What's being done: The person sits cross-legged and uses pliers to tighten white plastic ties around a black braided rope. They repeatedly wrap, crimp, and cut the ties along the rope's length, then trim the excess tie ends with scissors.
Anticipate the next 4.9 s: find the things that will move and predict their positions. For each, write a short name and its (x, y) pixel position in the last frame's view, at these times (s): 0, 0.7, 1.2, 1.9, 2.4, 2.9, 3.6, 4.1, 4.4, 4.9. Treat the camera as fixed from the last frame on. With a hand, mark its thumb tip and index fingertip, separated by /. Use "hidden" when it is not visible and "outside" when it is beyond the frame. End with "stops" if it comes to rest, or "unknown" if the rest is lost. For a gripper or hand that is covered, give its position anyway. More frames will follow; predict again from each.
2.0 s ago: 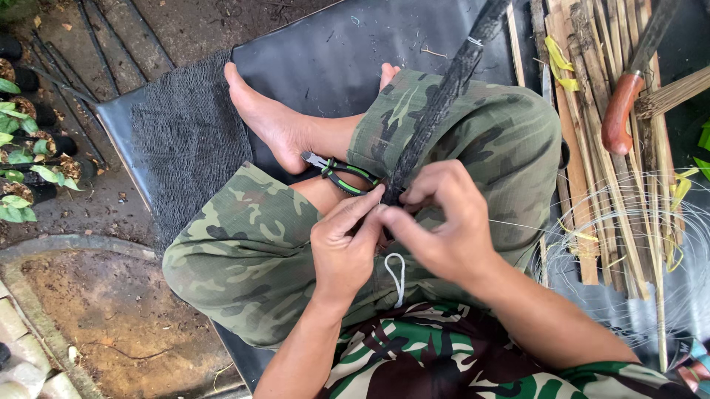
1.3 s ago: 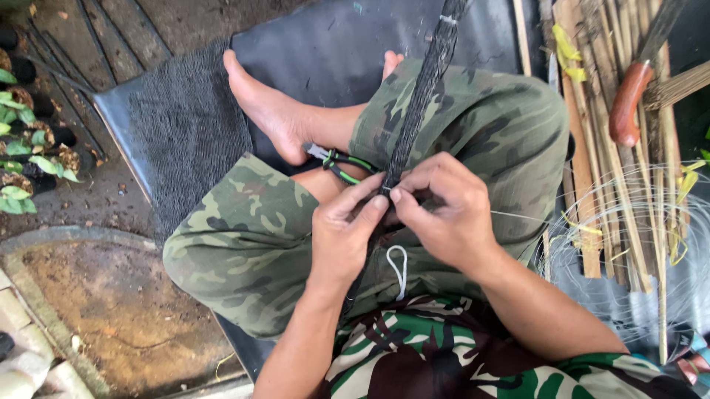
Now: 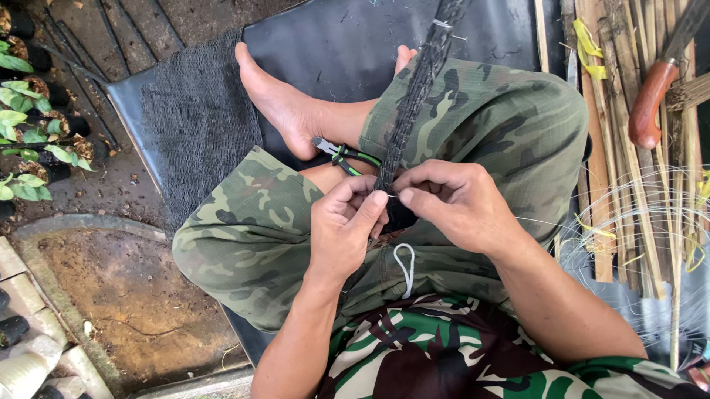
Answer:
black mesh-wrapped stick: (394, 153) (364, 153) (377, 150) (369, 149) (372, 152) (376, 151) (366, 152) (349, 156) (348, 156) (354, 157)
green and black pliers: (344, 155) (344, 155) (341, 155) (409, 237) (405, 226) (401, 225) (414, 223) (415, 198) (412, 197) (409, 200)
left hand: (381, 195)/(385, 187) (362, 187)/(364, 183) (367, 198)/(372, 194) (368, 179)/(375, 181) (372, 184)/(375, 179) (372, 186)/(373, 179) (367, 182)/(374, 181) (355, 186)/(365, 189) (353, 188)/(363, 189) (357, 190)/(367, 193)
right hand: (407, 196)/(400, 192) (380, 214)/(388, 204) (350, 179)/(348, 162) (413, 277)/(393, 259) (404, 270)/(392, 256) (397, 265)/(392, 261) (406, 243)/(399, 251) (421, 221)/(422, 194) (421, 222)/(422, 195) (417, 226)/(420, 200)

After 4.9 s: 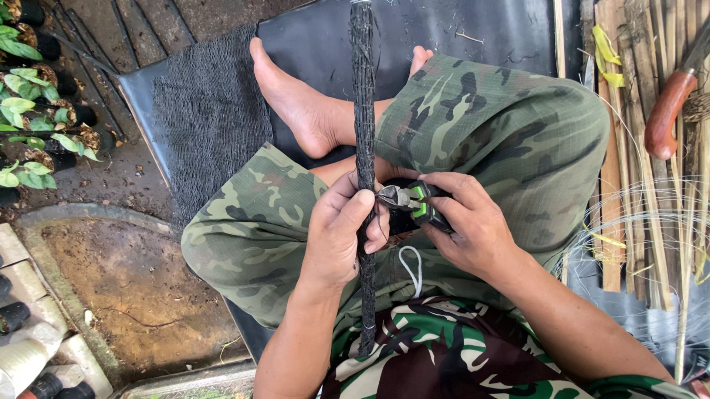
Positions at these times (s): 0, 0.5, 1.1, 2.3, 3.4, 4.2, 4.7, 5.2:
black mesh-wrapped stick: (365, 157) (371, 157) (388, 163) (402, 169) (401, 167) (405, 166) (408, 167) (396, 162)
green and black pliers: (419, 203) (423, 209) (416, 226) (416, 243) (411, 246) (411, 231) (412, 238) (408, 243)
left hand: (367, 191)/(377, 194) (371, 190)/(378, 186) (367, 207)/(362, 202) (369, 219)/(374, 214) (364, 217)/(366, 213) (365, 219)/(366, 212) (369, 218)/(372, 211) (365, 208)/(370, 207)
right hand: (425, 229)/(430, 202) (417, 229)/(436, 216) (425, 262)/(414, 213) (413, 276)/(417, 264) (404, 282)/(409, 269) (423, 262)/(413, 210) (409, 264)/(401, 250) (404, 270)/(396, 232)

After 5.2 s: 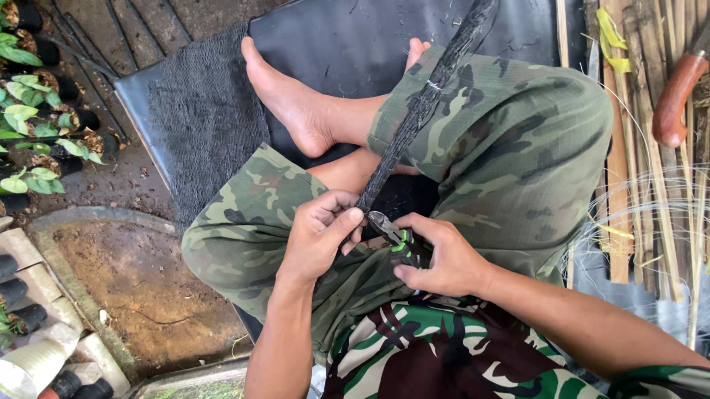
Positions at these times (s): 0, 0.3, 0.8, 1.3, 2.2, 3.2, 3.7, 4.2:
black mesh-wrapped stick: (389, 162) (397, 164) (337, 171) (338, 166) (338, 166) (366, 169) (373, 167) (378, 166)
green and black pliers: (403, 244) (406, 241) (411, 232) (391, 216) (388, 220) (400, 236) (401, 241) (398, 232)
left hand: (358, 210)/(364, 208) (356, 214)/(359, 210) (335, 210)/(342, 207) (340, 209)/(347, 200) (339, 206)/(344, 196) (351, 215)/(354, 211) (352, 217)/(355, 213) (350, 222)/(353, 217)
right hand: (399, 272)/(391, 232) (420, 256)/(393, 239) (402, 246)/(401, 212) (382, 226)/(388, 184) (379, 236)/(383, 200) (393, 255)/(396, 217) (398, 270)/(392, 235) (412, 257)/(397, 208)

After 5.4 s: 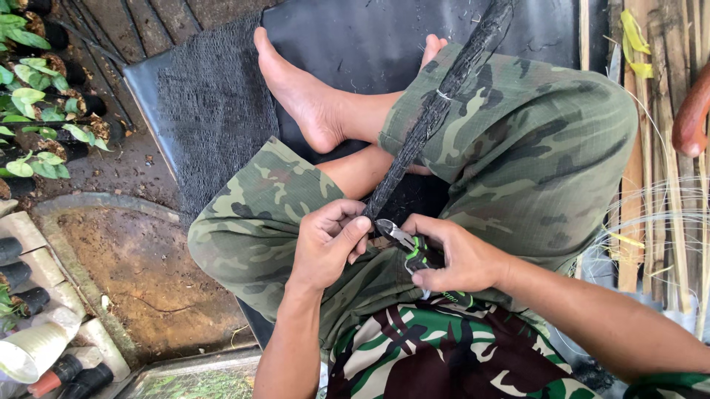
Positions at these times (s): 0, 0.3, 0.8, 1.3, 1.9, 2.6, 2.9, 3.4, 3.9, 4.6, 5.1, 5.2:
black mesh-wrapped stick: (399, 166) (396, 166) (382, 164) (346, 164) (348, 164) (354, 167) (353, 167) (354, 167) (340, 168) (338, 168) (325, 164) (327, 165)
green and black pliers: (415, 250) (409, 241) (405, 250) (400, 226) (396, 209) (396, 212) (395, 213) (400, 219) (396, 222) (395, 219) (405, 207) (406, 212)
left hand: (365, 219)/(369, 217) (362, 216)/(365, 213) (357, 212)/(362, 211) (342, 199)/(352, 195) (344, 202)/(359, 196) (347, 208)/(361, 200) (346, 208)/(361, 202) (348, 206)/(363, 201) (353, 212)/(355, 201) (350, 204)/(354, 196) (328, 202)/(341, 190) (335, 206)/(348, 188)
right hand: (414, 280)/(401, 248) (416, 259)/(392, 234) (415, 256)/(391, 246) (401, 245)/(395, 206) (407, 227)/(399, 197) (409, 227)/(399, 201) (408, 229)/(400, 202) (404, 230)/(402, 198) (395, 238)/(394, 199) (383, 235)/(382, 214) (393, 224)/(392, 209) (394, 230)/(396, 203)

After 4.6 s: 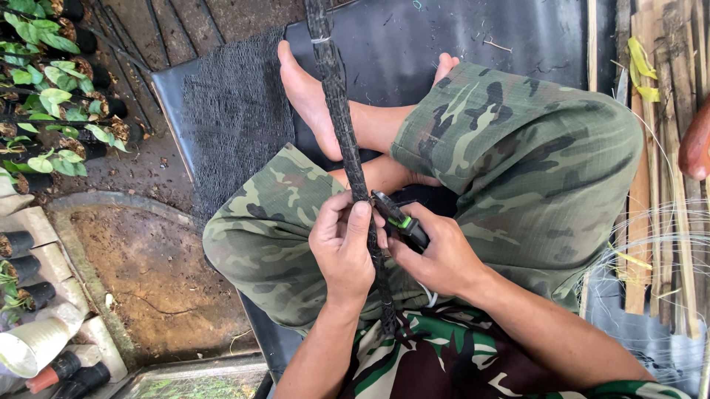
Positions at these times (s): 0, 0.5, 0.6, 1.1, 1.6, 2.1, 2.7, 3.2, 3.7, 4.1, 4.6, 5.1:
black mesh-wrapped stick: (354, 171) (341, 167) (344, 168) (356, 169) (359, 169) (359, 168) (353, 167) (357, 166) (362, 170) (360, 169) (359, 180) (296, 174)
green and black pliers: (405, 224) (417, 213) (418, 219) (418, 229) (418, 217) (407, 221) (424, 210) (414, 213) (422, 215) (409, 210) (404, 236) (398, 166)
left hand: (363, 205)/(368, 199) (342, 203)/(355, 193) (349, 207)/(362, 191) (363, 208)/(364, 178) (368, 211)/(360, 178) (359, 211)/(372, 180) (351, 216)/(361, 177) (352, 224)/(374, 194) (371, 232)/(378, 199) (369, 227)/(375, 219) (369, 226)/(377, 205) (314, 202)/(312, 158)
right hand: (393, 239)/(392, 218) (403, 229)/(403, 214) (404, 235)/(407, 209) (414, 244)/(423, 196) (412, 235)/(426, 186) (401, 241)/(408, 191) (418, 235)/(420, 192) (414, 239)/(415, 195) (416, 229)/(421, 190) (409, 224)/(418, 185) (403, 212)/(418, 190) (395, 180)/(409, 161)

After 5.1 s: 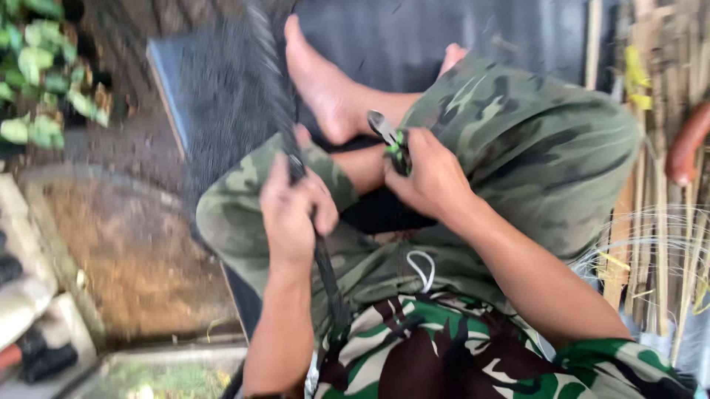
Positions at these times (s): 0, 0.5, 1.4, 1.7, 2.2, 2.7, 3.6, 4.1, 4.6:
black mesh-wrapped stick: (293, 161) (243, 156) (336, 124) (349, 123) (366, 158) (388, 157) (326, 144) (156, 119) (122, 275)
green and black pliers: (396, 146) (414, 158) (349, 184) stops
black-handled scissors: (607, 72) (607, 72) (607, 72) (634, 246) (468, 200) (453, 203) (416, 237) (441, 205) (422, 205)
left hand: (311, 188)/(308, 147) (248, 162)/(227, 129) (345, 174)/(333, 115) (344, 179)/(357, 128) (349, 206)/(369, 149) (369, 215)/(386, 152) (325, 190)/(324, 124) (331, 191)/(306, 161) (313, 184)/(283, 179)
right hand: (387, 174)/(401, 155) (399, 206)/(398, 176) (599, 184)/(606, 164) (599, 274)/(623, 222) (503, 209)/(516, 147) (483, 209)/(489, 152) (464, 230)/(467, 181) (407, 229)/(439, 169) (385, 212)/(402, 176)

